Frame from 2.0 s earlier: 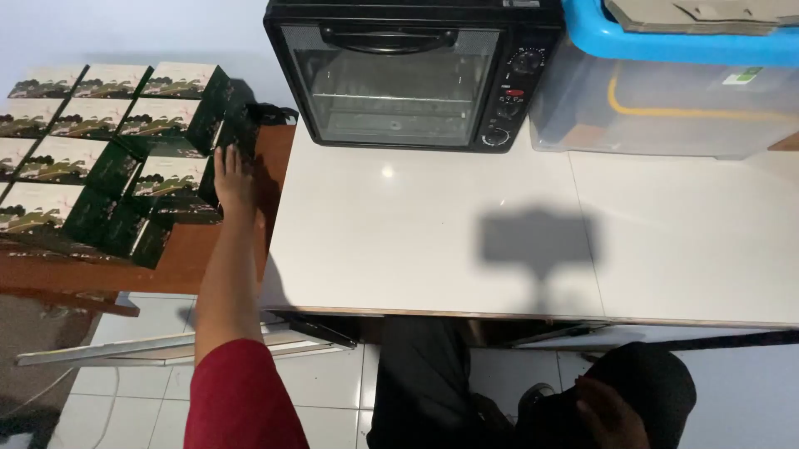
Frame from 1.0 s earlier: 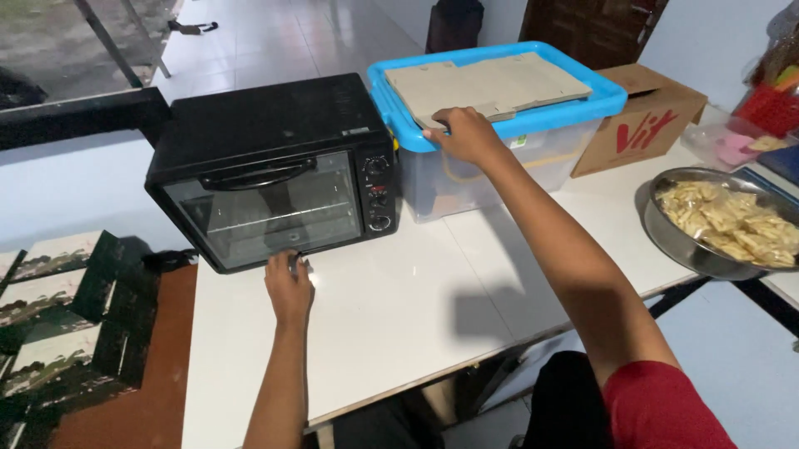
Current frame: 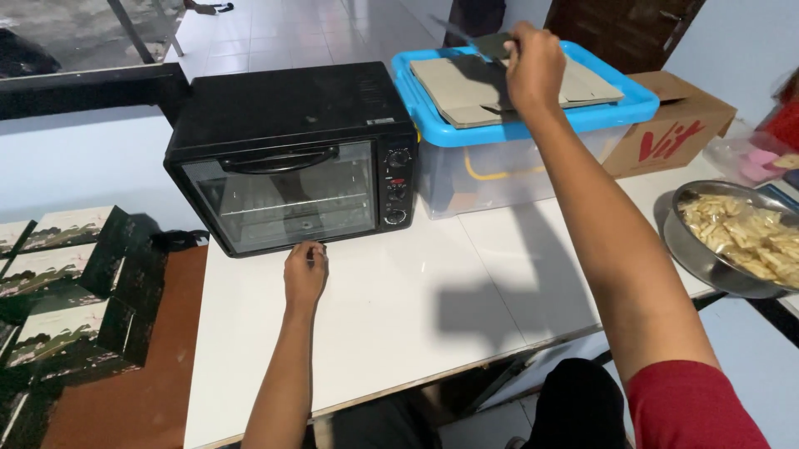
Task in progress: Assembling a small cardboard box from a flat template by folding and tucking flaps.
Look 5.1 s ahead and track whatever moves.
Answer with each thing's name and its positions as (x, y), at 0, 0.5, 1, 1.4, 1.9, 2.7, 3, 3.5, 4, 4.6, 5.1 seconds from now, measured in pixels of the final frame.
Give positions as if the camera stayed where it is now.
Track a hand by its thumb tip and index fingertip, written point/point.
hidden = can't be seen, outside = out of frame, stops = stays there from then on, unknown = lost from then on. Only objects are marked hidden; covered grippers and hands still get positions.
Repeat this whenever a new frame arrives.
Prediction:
green printed cardboard box template: (487, 44) (551, 42) (537, 175) (522, 310) (477, 321) (438, 301) (458, 292) (467, 287) (458, 290) (455, 300) (450, 295)
left hand: (315, 253)/(323, 250) (311, 252)/(322, 248) (312, 249)/(316, 247) (311, 250)/(313, 248) (343, 258)/(343, 255) (371, 280)/(372, 266) (414, 302)/(427, 289) (448, 338)/(452, 318) (462, 361)/(447, 323) (436, 383)/(453, 358) (425, 319)/(406, 286)
right hand: (517, 44)/(511, 41) outside unknown

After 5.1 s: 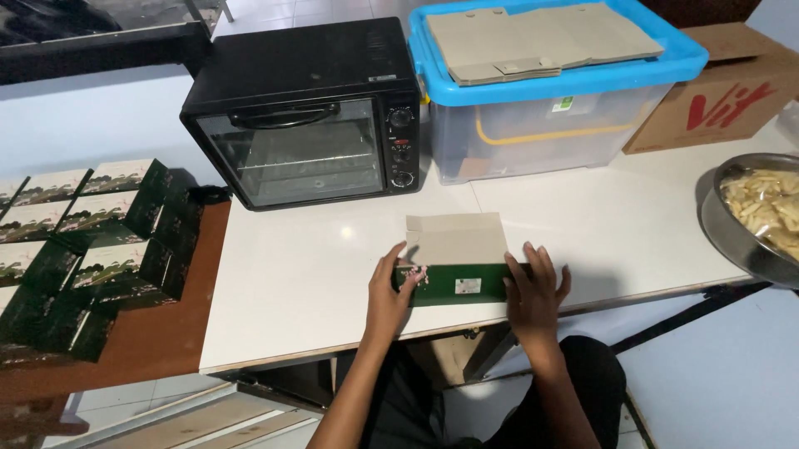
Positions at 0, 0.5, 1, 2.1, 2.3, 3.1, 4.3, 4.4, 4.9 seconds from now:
green printed cardboard box template: (458, 261) (465, 259) (459, 261) (449, 268) (446, 275) (468, 308) (462, 324) (450, 323) (490, 257)
left hand: (421, 277)/(405, 245) (430, 272)/(427, 253) (452, 276)/(444, 255) (415, 223)/(416, 211) (413, 222)/(413, 209) (436, 235)/(437, 225) (438, 240)/(438, 227) (436, 236)/(436, 222) (440, 247)/(444, 232)
right hand: (506, 281)/(506, 259) (424, 294)/(428, 266) (487, 277)/(496, 250) (491, 315)/(498, 296) (485, 344)/(484, 282) (436, 243)/(440, 216) (458, 244)/(463, 233) (461, 245)/(466, 237) (532, 208)/(528, 204)

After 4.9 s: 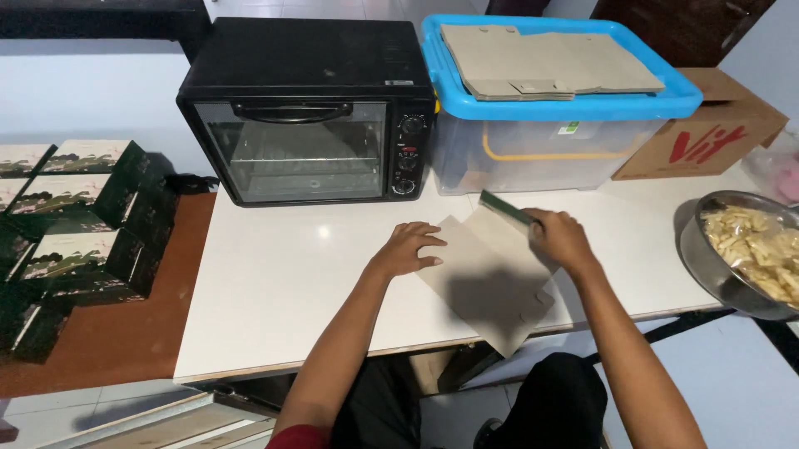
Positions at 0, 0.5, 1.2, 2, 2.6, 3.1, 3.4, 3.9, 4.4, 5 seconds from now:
green printed cardboard box template: (489, 272) (459, 296) (456, 300) (467, 289) (500, 272) (533, 266) (540, 265) stops
left hand: (441, 259)/(445, 244) (449, 251)/(453, 233) (441, 248)/(446, 234) (432, 243)/(437, 219) (412, 236)/(427, 228) (436, 281)/(449, 259) (463, 316)/(472, 268) (461, 278)/(475, 253) (468, 277)/(473, 260) (466, 277)/(471, 266)
right hand: (533, 227)/(529, 222) (472, 276)/(457, 261) (448, 270)/(458, 237) (493, 338)/(475, 319) (480, 362)/(483, 315) (600, 333)/(581, 300) (498, 318)/(499, 290) (467, 318)/(479, 287) (469, 314)/(479, 286) (481, 288)/(479, 277)

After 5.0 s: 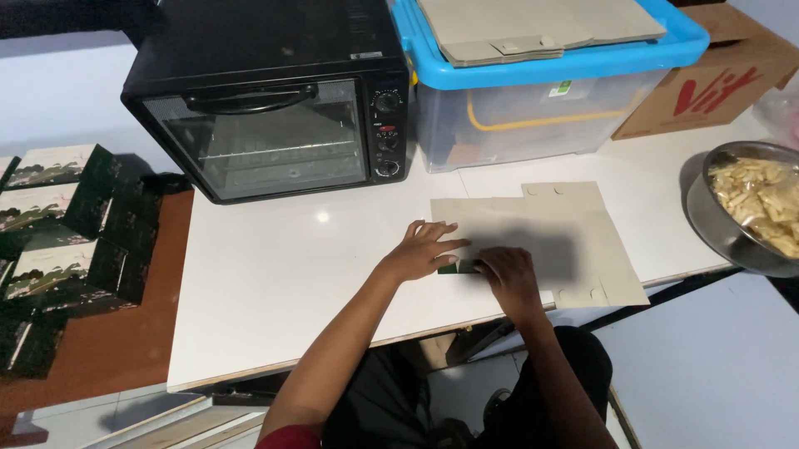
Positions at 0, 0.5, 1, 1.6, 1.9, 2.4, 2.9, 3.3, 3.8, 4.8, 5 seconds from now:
green printed cardboard box template: (539, 244) (535, 243) (535, 246) (532, 249) (534, 248) (537, 252) (534, 257) (531, 262) (534, 260) (525, 250) (522, 247)
left hand: (459, 259)/(464, 246) (455, 253)/(475, 246) (473, 260)/(477, 239) (479, 263)/(485, 244) (482, 276)/(494, 262) (487, 294)/(502, 274) (483, 297)/(498, 280) (488, 307)/(501, 274) (467, 275)/(502, 266) (488, 300)/(504, 273) (489, 299)/(505, 273)
right hand: (477, 268)/(474, 257) (449, 283)/(452, 265) (456, 295)/(462, 273) (509, 317)/(508, 272) (503, 312)/(508, 266) (518, 307)/(507, 277) (526, 314)/(509, 289) (529, 296)/(516, 289) (494, 301)/(496, 276) (574, 301)/(568, 279) (567, 273)/(577, 246)

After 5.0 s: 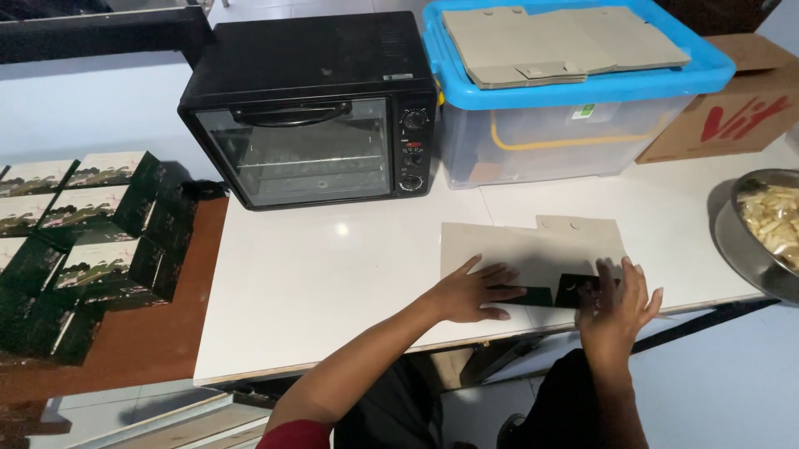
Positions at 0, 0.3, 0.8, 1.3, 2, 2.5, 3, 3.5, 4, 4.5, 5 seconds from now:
green printed cardboard box template: (542, 266) (546, 263) (546, 268) (543, 265) (542, 265) (541, 265) (542, 260) (540, 259) (554, 286) (544, 291) (488, 298)
left hand: (507, 317)/(524, 291) (508, 317)/(524, 291) (509, 317)/(525, 290) (510, 318)/(520, 292) (507, 313)/(521, 290) (507, 313)/(523, 289) (511, 314)/(522, 291) (506, 292)/(514, 277) (484, 267)/(488, 240) (487, 257)/(489, 229) (472, 259)/(483, 235)
right hand: (587, 295)/(598, 267) (555, 300)/(564, 288) (527, 312)/(537, 280) (529, 288)/(541, 263) (537, 323)/(540, 294) (618, 320)/(674, 323) (571, 278)/(595, 257) (571, 264)/(595, 250) (606, 347)/(626, 326) (532, 383)/(538, 378) (507, 394)/(497, 368)

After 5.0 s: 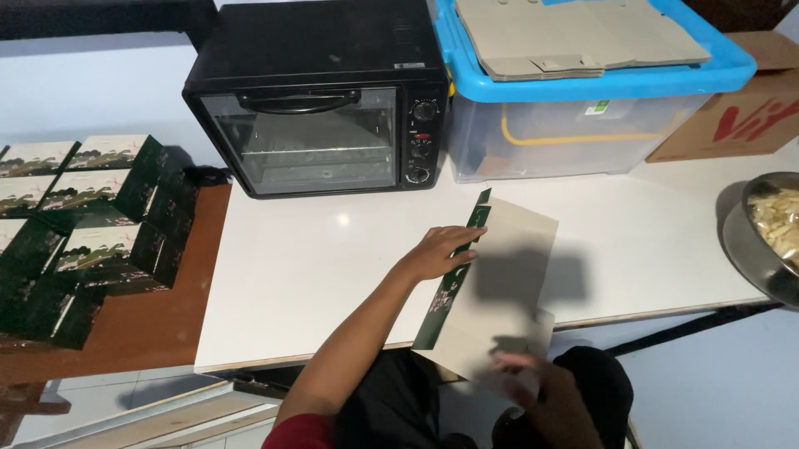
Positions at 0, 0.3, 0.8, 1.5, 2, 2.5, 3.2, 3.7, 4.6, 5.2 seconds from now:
green printed cardboard box template: (489, 293) (493, 298) (505, 272) (524, 297) (522, 285) (530, 286) stops
left hand: (475, 253)/(487, 229) (476, 249)/(491, 233) (456, 218)/(471, 215) (449, 218)/(449, 226) (454, 334)/(466, 284) (436, 341)/(454, 307) (462, 308)/(464, 285) (439, 301)/(469, 265) (478, 295)/(468, 278) (495, 295)/(486, 270)
right hand: (505, 389)/(496, 363) (512, 384)/(508, 334) (489, 341)/(496, 308) (460, 355)/(445, 324) (473, 340)/(459, 312) (490, 306)/(502, 280) (495, 301)/(499, 279) (474, 318)/(480, 290) (532, 326)/(522, 305) (511, 317)/(508, 299)

